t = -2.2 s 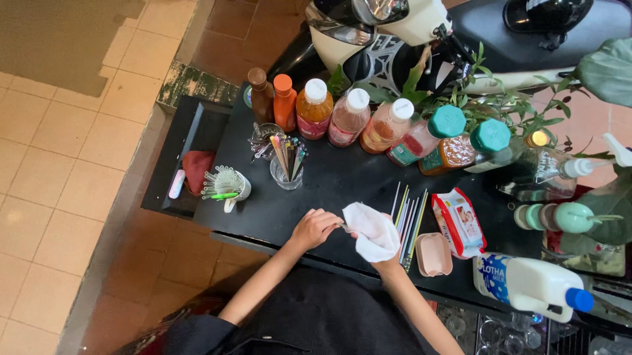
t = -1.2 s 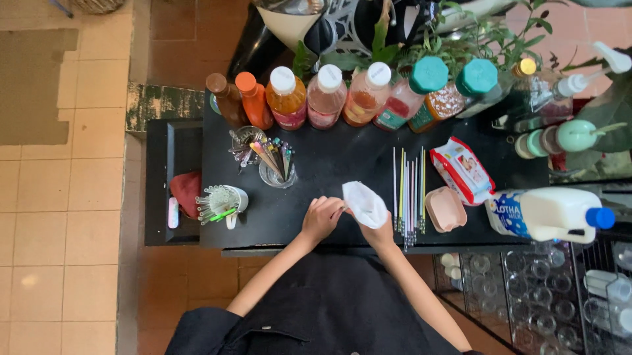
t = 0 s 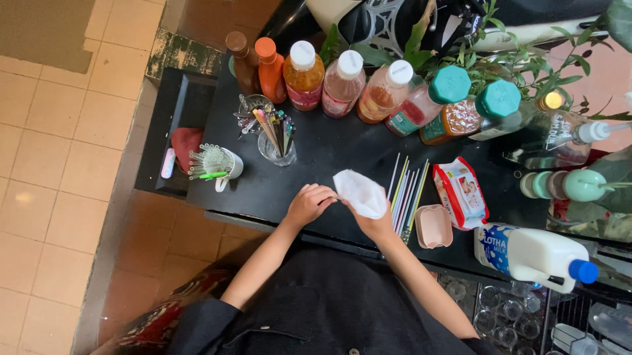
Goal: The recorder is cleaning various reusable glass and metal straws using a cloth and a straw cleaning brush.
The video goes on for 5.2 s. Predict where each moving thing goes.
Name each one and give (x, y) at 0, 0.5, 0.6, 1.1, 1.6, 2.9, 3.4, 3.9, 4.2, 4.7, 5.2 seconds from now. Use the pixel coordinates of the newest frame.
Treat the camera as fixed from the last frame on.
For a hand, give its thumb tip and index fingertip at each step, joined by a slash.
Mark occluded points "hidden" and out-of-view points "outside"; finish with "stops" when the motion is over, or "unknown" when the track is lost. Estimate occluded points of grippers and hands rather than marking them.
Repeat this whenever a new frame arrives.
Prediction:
white cloth wipe: (360, 193) (348, 198) (342, 205) (336, 214) (363, 194) (350, 188) (347, 189) (353, 180) (342, 189) (333, 198) (429, 209)
mint green straw stick: (341, 199) hidden hidden hidden hidden hidden hidden hidden hidden (312, 196) (351, 167)
left hand: (334, 201)/(334, 196) (325, 203)/(323, 199) (320, 204)/(319, 199) (317, 208)/(316, 205) (347, 201)/(343, 197) (328, 193)/(323, 192) (326, 188)/(331, 181) (333, 186)/(330, 185) (326, 191)/(327, 186) (326, 197)/(327, 193) (331, 198)/(336, 188)
right hand: (345, 202)/(359, 182) (325, 206)/(338, 183) (324, 209)/(323, 199) (320, 215)/(321, 202) (355, 204)/(355, 189) (331, 192)/(338, 170) (339, 196)/(342, 179) (338, 187)/(348, 173) (333, 194)/(339, 176) (324, 200)/(329, 193) (409, 207)/(435, 210)

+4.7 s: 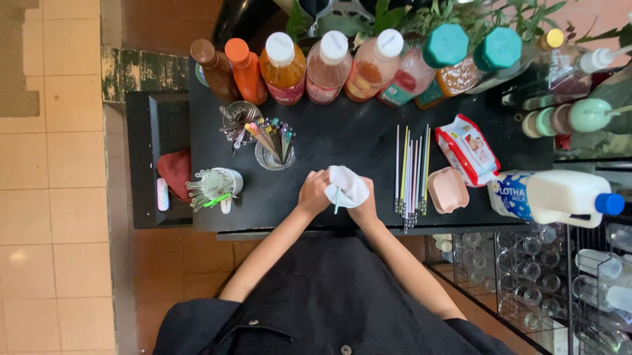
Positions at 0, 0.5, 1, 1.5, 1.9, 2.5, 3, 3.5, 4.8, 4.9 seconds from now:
white cloth wipe: (347, 186) (449, 179) (411, 172) (347, 167) (336, 168) (374, 145) (349, 164) (372, 164) (407, 184) (392, 181)
mint green straw stick: (337, 202) (368, 165) (372, 160) (401, 151) stops
pale yellow straw stick: (262, 140) (262, 140) (262, 140) (262, 140) (262, 140) (269, 126) (253, 197) (347, 182) (379, 188) (376, 188)
left hand: (340, 188)/(340, 184) (346, 188)/(348, 177) (355, 191)/(357, 174) (321, 179)/(321, 173) (294, 175)/(294, 169) (262, 112)/(259, 107) (175, 213)/(193, 212) (324, 189)/(321, 189) (360, 187)/(357, 186) (360, 188)/(358, 187)
right hand: (337, 190)/(342, 183) (427, 181)/(454, 178) (404, 179)/(402, 175) (345, 183)/(341, 164) (355, 160)/(348, 151) (384, 171)/(380, 154) (359, 179)/(351, 164) (375, 180)/(374, 169) (397, 198)/(398, 190) (385, 195)/(386, 184)

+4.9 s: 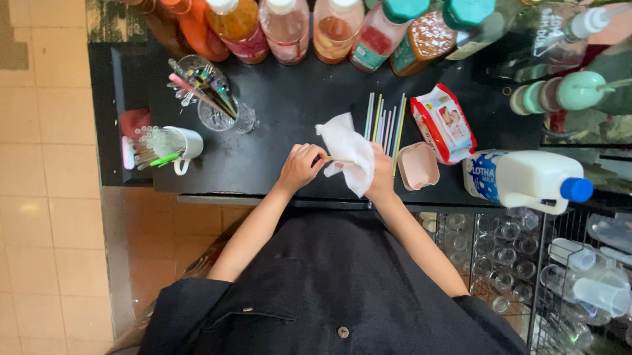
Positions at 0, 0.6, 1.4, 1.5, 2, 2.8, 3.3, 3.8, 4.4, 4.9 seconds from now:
white cloth wipe: (348, 153) (325, 161) (314, 159) (322, 157) (347, 161) (337, 154) (331, 157) (332, 158) (338, 149) (322, 156)
pale yellow straw stick: (334, 160) (303, 154) (310, 160) (311, 160) (316, 164) (308, 161) (303, 160) (315, 159) (328, 159) hidden
left hand: (325, 159)/(322, 158) (312, 161)/(311, 157) (308, 169)/(305, 166) (313, 166)/(309, 163) (321, 162)/(317, 159) (312, 162)/(314, 158) (303, 166)/(303, 162) (320, 167)/(318, 163) (321, 157)/(320, 152) (312, 163)/(306, 159)
right hand: (340, 167)/(340, 156) (321, 179)/(316, 169) (317, 174)/(311, 169) (322, 174)/(316, 168) (336, 174)/(338, 164) (323, 166)/(328, 154) (317, 166)/(320, 160) (334, 170)/(330, 163) (337, 163)/(331, 155) (318, 170)/(313, 162)

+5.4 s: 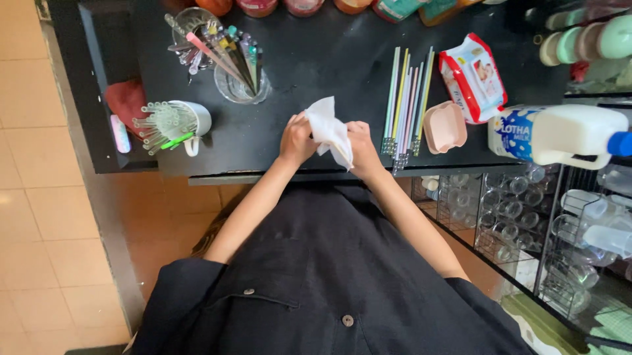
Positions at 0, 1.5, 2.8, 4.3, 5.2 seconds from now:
white cloth wipe: (330, 130) (345, 124) (375, 112) (373, 114) (408, 107)
pale yellow straw stick: hidden (340, 134) (366, 123) hidden (378, 123)
left hand: (328, 136)/(322, 127) (328, 131)/(324, 129) (354, 119)/(352, 119) (359, 121)/(356, 119) (368, 126)/(359, 125)
right hand: (332, 150)/(328, 140) (339, 140)/(340, 128) (374, 129)/(371, 120) (376, 135)/(371, 125) (401, 128)/(395, 115)

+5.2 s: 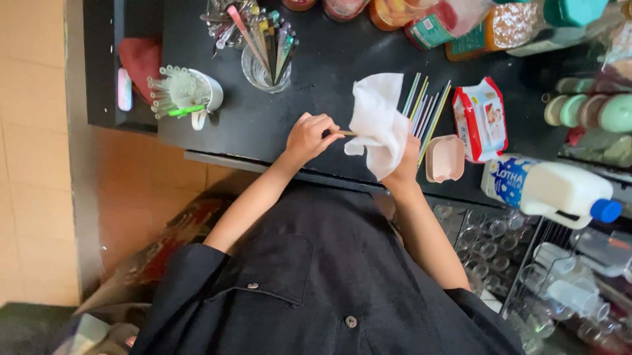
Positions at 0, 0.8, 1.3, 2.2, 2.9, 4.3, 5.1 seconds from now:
white cloth wipe: (379, 122) (359, 151) (372, 132) (385, 131) (379, 138) (449, 158) (368, 128)
pale yellow straw stick: (350, 133) hidden hidden (384, 136) (387, 142) (435, 114) (435, 114)
pink straw stick: (248, 37) (248, 37) (248, 37) (248, 37) (248, 37) (248, 37) (231, 34)
left hand: (341, 135)/(333, 133) (331, 144)/(331, 142) (363, 145)/(362, 136) (359, 142)/(352, 138) (355, 139)/(353, 136) (388, 149)/(378, 146) (175, 27)/(172, 13)
right hand: (370, 142)/(365, 128) (352, 165)/(352, 153) (370, 150)/(368, 139) (377, 147)/(375, 135) (374, 150)/(375, 138) (439, 159)/(453, 149) (361, 141)/(358, 131)

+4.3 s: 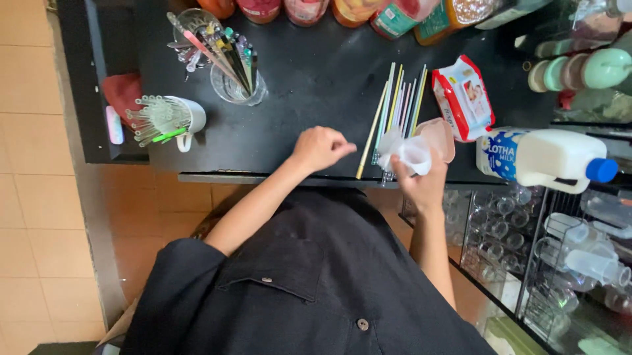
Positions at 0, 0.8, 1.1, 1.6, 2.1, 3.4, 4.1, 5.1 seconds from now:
white cloth wipe: (406, 153) (321, 133) (287, 136) (340, 96) (354, 109) (343, 123) (351, 120) (336, 124)
pink straw stick: (209, 55) (134, 64) (130, 115) (313, 123) (333, 128) (321, 128) (332, 129) (335, 132)
left hand: (353, 150)/(344, 148) (78, 66)/(76, 54) outside/(21, 159) (288, 137)/(284, 134) (326, 131)/(323, 127) (318, 130)/(319, 126) (328, 130)/(324, 128) (315, 131)/(314, 128)
right hand: (396, 156)/(409, 143) (315, 146)/(312, 137) (292, 151)/(286, 130) (331, 116)/(332, 107) (341, 132)/(347, 118) (329, 131)/(334, 123) (345, 132)/(339, 124) (334, 137)/(330, 127)

